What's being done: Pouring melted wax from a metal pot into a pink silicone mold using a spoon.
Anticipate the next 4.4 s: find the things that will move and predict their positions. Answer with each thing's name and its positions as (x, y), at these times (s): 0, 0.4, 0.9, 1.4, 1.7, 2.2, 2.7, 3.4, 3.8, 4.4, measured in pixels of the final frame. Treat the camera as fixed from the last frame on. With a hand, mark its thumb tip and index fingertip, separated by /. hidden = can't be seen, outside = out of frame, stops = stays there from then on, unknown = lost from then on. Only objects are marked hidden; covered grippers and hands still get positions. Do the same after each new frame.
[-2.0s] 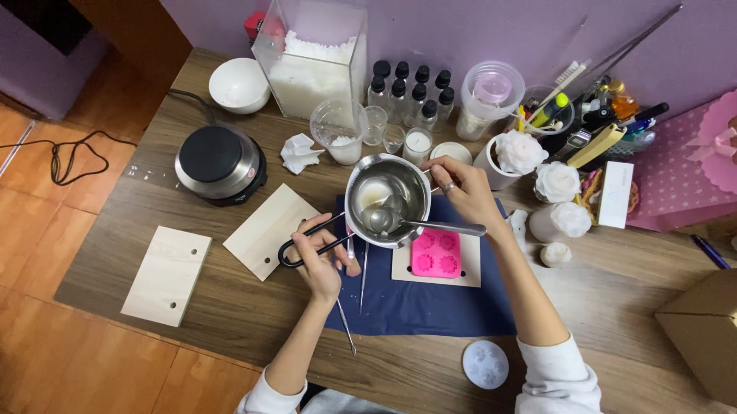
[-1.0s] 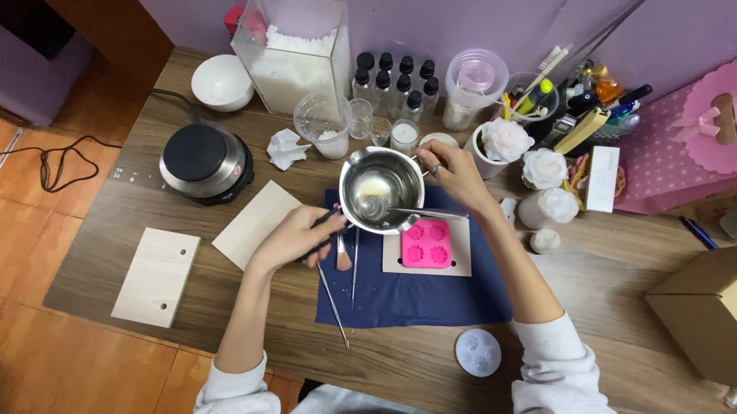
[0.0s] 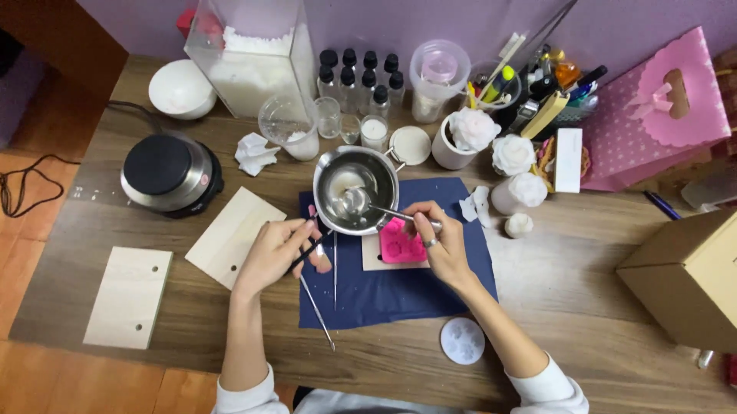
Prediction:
long metal spoon: (391, 213) (400, 208) (397, 208) (390, 215) (391, 214) (385, 222) (386, 213) (390, 200) stops
right hand: (418, 213)/(404, 215) (431, 206)/(421, 217) (428, 205)/(415, 213) (423, 223)/(410, 222) (423, 222)/(410, 222) (417, 229)/(403, 230) (414, 220)/(405, 219) (415, 200)/(406, 207) (420, 199)/(410, 205) (421, 197)/(409, 203)

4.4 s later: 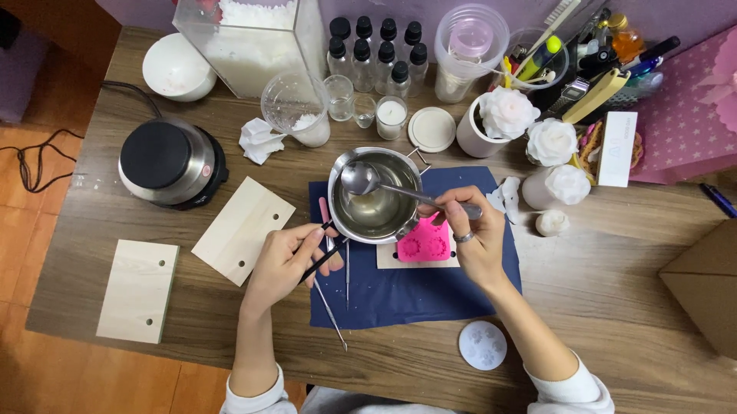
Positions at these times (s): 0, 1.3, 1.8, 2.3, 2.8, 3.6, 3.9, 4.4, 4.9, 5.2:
right hand: (448, 200)/(433, 204) (450, 201)/(436, 204) (445, 199)/(433, 204) (436, 197)/(426, 200) (429, 199)/(423, 200) (423, 206)/(419, 207) (432, 195)/(426, 199) (424, 194)/(413, 199) (431, 193)/(419, 199) (440, 192)/(428, 203)

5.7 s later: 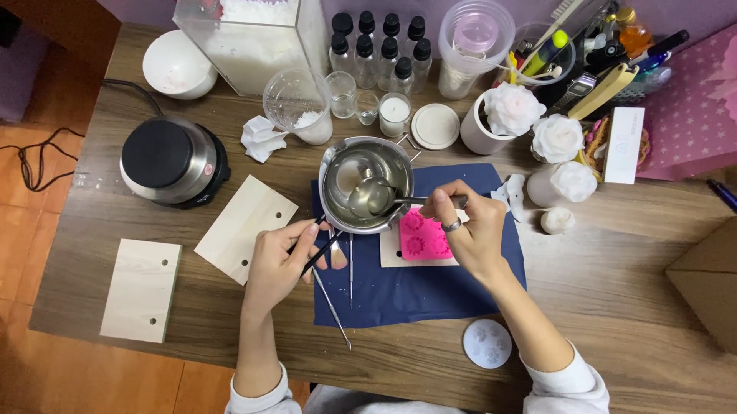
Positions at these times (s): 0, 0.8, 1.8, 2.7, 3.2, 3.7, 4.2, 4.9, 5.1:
long metal spoon: (409, 200) (408, 191) (431, 190) (444, 202) (443, 202) (441, 203) (459, 208) (466, 219) (466, 220)
right hand: (437, 188)/(430, 206) (448, 175)/(431, 194) (484, 171)/(464, 184) (498, 187)/(479, 199) (497, 190)/(477, 200) (492, 191)/(472, 201) (518, 196)/(497, 207) (521, 208)/(501, 219) (518, 207)/(498, 219)

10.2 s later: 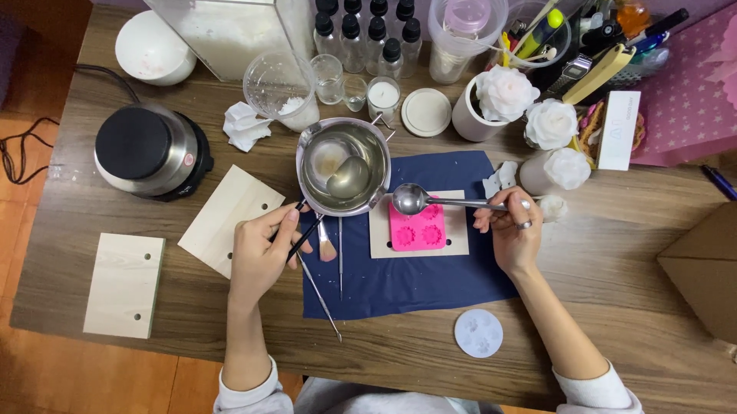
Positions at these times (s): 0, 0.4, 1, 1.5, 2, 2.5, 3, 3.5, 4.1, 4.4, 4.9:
long metal spoon: (458, 202) (459, 203) (456, 203) (457, 203) (457, 203) (462, 194) (403, 179) (403, 183) (379, 184) stops
right hand: (517, 193)/(493, 205) (516, 193)/(493, 205) (512, 194)/(488, 206) (512, 196)/(488, 207) (511, 195)/(488, 208) (524, 186)/(500, 197) (452, 164)/(434, 178) (438, 177)/(423, 189) (417, 258)/(431, 178) (416, 253)/(427, 185) (408, 260)/(412, 193)

